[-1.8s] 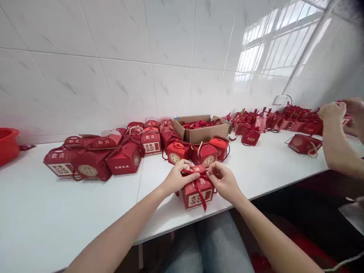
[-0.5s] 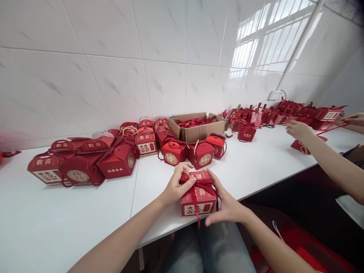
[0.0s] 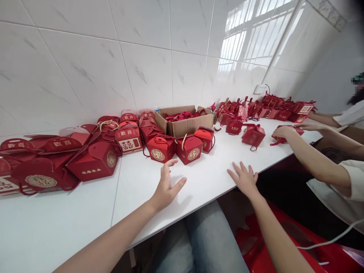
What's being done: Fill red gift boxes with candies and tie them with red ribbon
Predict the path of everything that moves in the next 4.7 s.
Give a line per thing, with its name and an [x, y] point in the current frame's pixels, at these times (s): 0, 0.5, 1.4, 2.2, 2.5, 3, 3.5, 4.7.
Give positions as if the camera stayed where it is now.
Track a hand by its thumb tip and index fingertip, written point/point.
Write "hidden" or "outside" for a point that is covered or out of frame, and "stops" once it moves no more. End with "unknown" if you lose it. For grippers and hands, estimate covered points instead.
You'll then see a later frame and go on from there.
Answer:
red gift box with cream label and tied bow: [253, 136] [263, 119] stops
small red gift box with gold emblem and red cord: [161, 149] [161, 149] [158, 151] [124, 159] stops
small red gift box with gold emblem and gold cord: [189, 149] [189, 149] [186, 149] [151, 150] stops
small red gift box with gold emblem, lettering and red cord: [204, 140] [204, 140] [204, 140] [196, 136] [199, 141] [180, 157] stops
left hand: [183, 177]/[177, 161] [139, 159]/[134, 145] [165, 159]/[155, 142] [163, 180]/[166, 159] [165, 181]/[171, 161] [165, 174]/[163, 153] [163, 177]/[163, 156] [166, 181]/[171, 166]
right hand: [231, 168]/[239, 160] [231, 171]/[235, 165] [184, 161]/[198, 139] [189, 140]/[194, 126] [197, 141]/[206, 126] [190, 111]/[189, 103] [174, 118]/[175, 117] [220, 142]/[218, 137]

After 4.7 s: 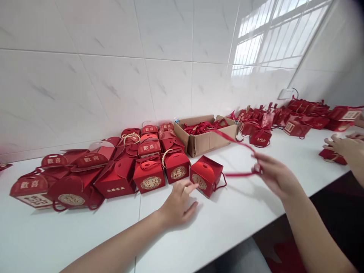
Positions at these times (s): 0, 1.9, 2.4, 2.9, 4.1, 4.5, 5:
red satin ribbon: [250, 154] hidden outside [256, 269] hidden [285, 210] [291, 141]
left hand: [195, 207]/[199, 190] [255, 261]/[254, 265] outside [255, 260]/[241, 272] outside [239, 189]/[233, 179] [215, 183]/[209, 161]

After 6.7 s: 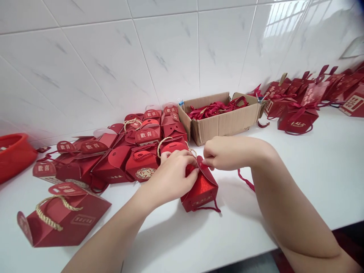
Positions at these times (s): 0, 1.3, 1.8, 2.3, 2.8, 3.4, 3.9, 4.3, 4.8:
small red gift box with gold emblem, lettering and red cord: [199, 187] [201, 186] [201, 192] [201, 193] [201, 195] [198, 191] [198, 191] [198, 191] [204, 195]
red satin ribbon: [243, 178] [243, 145] [222, 183] [222, 184] [189, 184] [161, 181] [175, 180] [185, 183] [190, 182]
left hand: [197, 168]/[199, 175] [201, 176]/[188, 173] [177, 180]/[181, 169] [175, 174]/[170, 179] [157, 152]/[154, 162] [82, 118]/[78, 127] [62, 107]/[63, 111] [87, 117]/[73, 102] [124, 94]/[115, 74]
right hand: [211, 163]/[220, 166] [297, 22]/[273, 79] [189, 169]/[197, 168] [183, 176]/[192, 177] [184, 158]/[186, 162] [223, 196]/[221, 181] [252, 189]/[249, 181] [300, 165]/[286, 156] [271, 111]/[270, 121]

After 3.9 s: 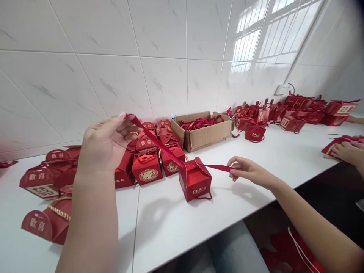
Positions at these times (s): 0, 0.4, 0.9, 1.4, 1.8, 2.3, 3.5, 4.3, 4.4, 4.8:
small red gift box with gold emblem, lettering and red cord: [195, 180] [195, 180] [201, 180] [201, 183] [205, 184] [206, 185] [216, 199] [215, 194] [216, 193] [218, 192]
red satin ribbon: [185, 164] [192, 164] [195, 163] [197, 165] [202, 166] [206, 167] [220, 162] [227, 146] [229, 146] [231, 141]
left hand: [126, 117]/[130, 119] [134, 123]/[133, 114] [165, 112]/[161, 103] [177, 106]/[174, 98] [192, 98]/[190, 96] [201, 100]/[198, 99] [224, 118]/[235, 107] [232, 129]/[234, 120] [232, 123]/[232, 118] [212, 116]/[219, 117]
right hand: [231, 171]/[229, 169] [252, 152]/[245, 148] [233, 123]/[234, 129] [229, 113]/[226, 118] [224, 112]/[221, 117] [228, 107]/[224, 112] [221, 111]/[219, 114] [235, 118]/[228, 120] [237, 115]/[235, 115] [251, 122]/[252, 126]

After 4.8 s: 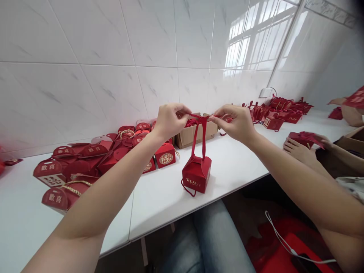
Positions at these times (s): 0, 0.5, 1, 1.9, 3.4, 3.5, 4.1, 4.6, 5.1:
small red gift box with gold emblem, lettering and red cord: [196, 174] [198, 173] [201, 173] [205, 175] stops
red satin ribbon: [200, 133] [201, 160] [202, 166] [213, 172] [203, 158] stops
left hand: [187, 115]/[192, 116] [157, 150]/[157, 151] [155, 161]/[153, 164] [208, 170]/[204, 166] [203, 142]/[207, 149] [203, 145]/[205, 151] [201, 164]/[198, 164] stops
right hand: [211, 119]/[214, 122] [251, 167]/[257, 171] [260, 176]/[265, 182] [220, 178]/[221, 182] [199, 169]/[198, 170] [199, 165]/[201, 164] [201, 161]/[211, 158] [201, 164]/[198, 162] [204, 163]/[200, 162]

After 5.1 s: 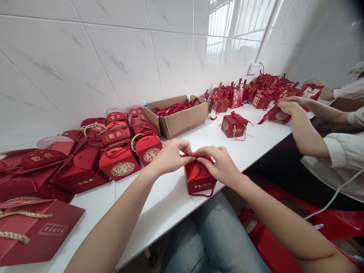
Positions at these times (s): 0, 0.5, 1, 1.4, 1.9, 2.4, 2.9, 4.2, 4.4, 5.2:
small red gift box with gold emblem, lettering and red cord: [200, 176] [197, 175] [196, 175] [195, 175] [195, 176] [196, 172] [195, 174] [193, 176] stops
left hand: [194, 157]/[192, 159] [193, 152]/[195, 148] [197, 160]/[197, 160] [193, 159]/[196, 160] [192, 157]/[196, 160] [183, 158]/[184, 160] [186, 155]/[189, 157] [193, 151]/[195, 157] [201, 153]/[193, 158] [199, 154]/[185, 155]
right hand: [199, 158]/[195, 158] [200, 154]/[200, 153] [210, 150]/[205, 146] [208, 155]/[203, 148] [203, 155]/[197, 152] [213, 154]/[201, 151] [203, 155]/[191, 158] [201, 158]/[196, 157] [203, 153]/[207, 147] [204, 171]/[216, 180]

